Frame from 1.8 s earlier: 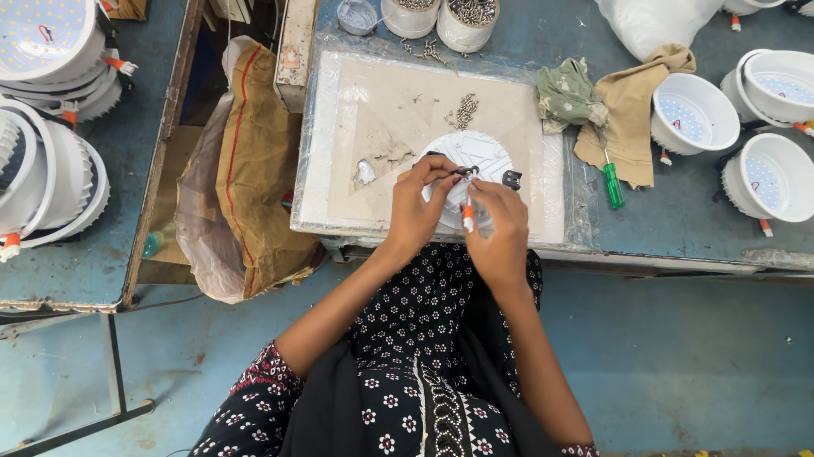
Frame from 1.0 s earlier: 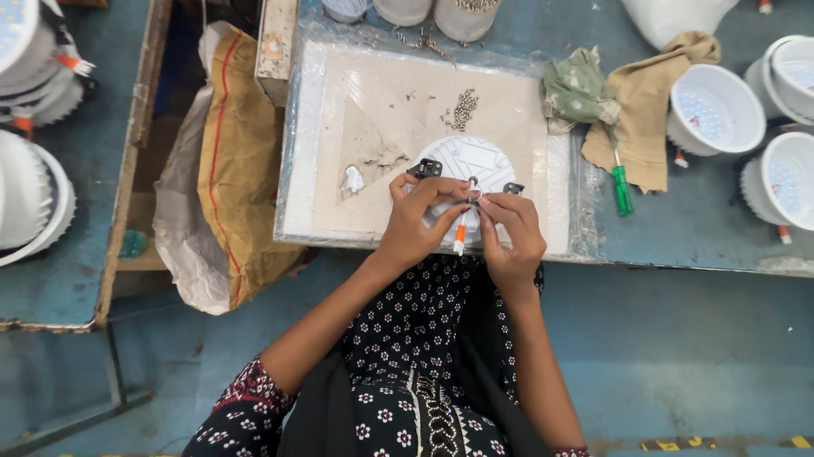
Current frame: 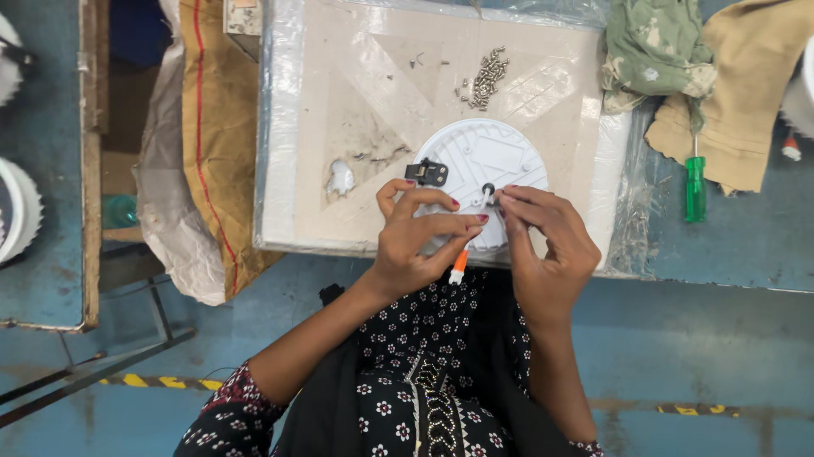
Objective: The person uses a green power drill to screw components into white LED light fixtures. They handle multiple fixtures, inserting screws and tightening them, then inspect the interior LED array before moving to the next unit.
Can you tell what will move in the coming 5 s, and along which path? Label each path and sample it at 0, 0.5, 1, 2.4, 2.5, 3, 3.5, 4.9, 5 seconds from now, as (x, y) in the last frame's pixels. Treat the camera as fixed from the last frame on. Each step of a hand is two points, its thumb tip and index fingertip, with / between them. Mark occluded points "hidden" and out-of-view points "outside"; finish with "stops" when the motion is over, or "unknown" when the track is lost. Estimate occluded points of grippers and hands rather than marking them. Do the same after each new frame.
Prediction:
white round LED light fixture: (480, 185) (477, 198) (480, 213) (483, 234) (481, 236) (485, 222) (481, 226) (484, 220) (487, 215)
green power drill: hidden hidden hidden outside outside (758, 163) (739, 199) (673, 180) (666, 180)
small black cable clamp: (497, 201) (481, 205) (488, 211) hidden hidden (500, 213) (498, 225) (498, 217) (498, 217)
left hand: (475, 232)/(465, 230) (464, 221)/(461, 208) (481, 226)/(475, 215) (484, 244)/(484, 234) (483, 243)/(484, 231) (486, 230)/(488, 221) (481, 238)/(484, 231) (474, 204)/(486, 180) (471, 188)/(484, 154)
right hand: (508, 209)/(508, 196) (503, 222)/(492, 212) (506, 239)/(493, 229) unknown

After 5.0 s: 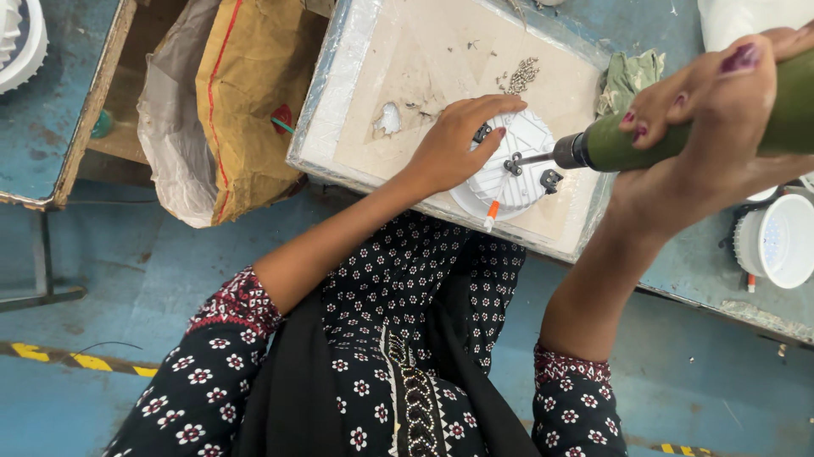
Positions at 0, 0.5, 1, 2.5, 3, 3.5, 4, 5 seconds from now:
white round LED light fixture: (505, 163) (503, 164) (504, 161) (495, 153) (497, 152) (496, 160) (496, 152) (653, 211)
green power drill: (674, 133) (673, 153) (662, 151) (649, 137) (657, 119) (675, 143) (673, 153) outside
left hand: (499, 134)/(519, 108) (494, 133)/(516, 111) (496, 131)/(516, 110) (494, 128)/(513, 106) (496, 127)/(515, 106) (498, 128)/(517, 106) (500, 126)/(517, 105) (566, 153)/(605, 152)
right hand: (740, 84)/(724, 64) (784, 98)/(740, 130) (771, 104)/(726, 144) (736, 112)/(701, 113) (745, 60)/(701, 91) (800, 83)/(750, 122) (794, 117)/(742, 151) outside

